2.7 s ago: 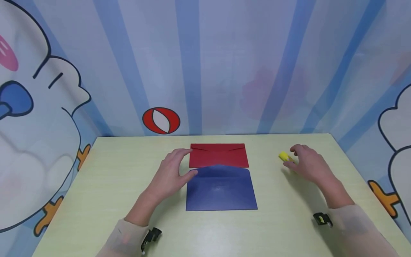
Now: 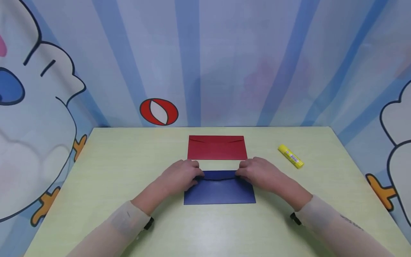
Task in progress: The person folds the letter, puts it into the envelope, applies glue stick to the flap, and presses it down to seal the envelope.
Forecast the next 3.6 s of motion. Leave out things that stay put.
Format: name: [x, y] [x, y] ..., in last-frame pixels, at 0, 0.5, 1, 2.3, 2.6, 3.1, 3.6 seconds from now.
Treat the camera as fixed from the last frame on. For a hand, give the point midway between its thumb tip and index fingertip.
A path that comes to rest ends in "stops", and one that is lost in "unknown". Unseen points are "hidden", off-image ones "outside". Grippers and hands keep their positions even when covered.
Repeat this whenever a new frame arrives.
right hand: [237, 175] [234, 176] [224, 175] [229, 175] [235, 174] [238, 182] [239, 182]

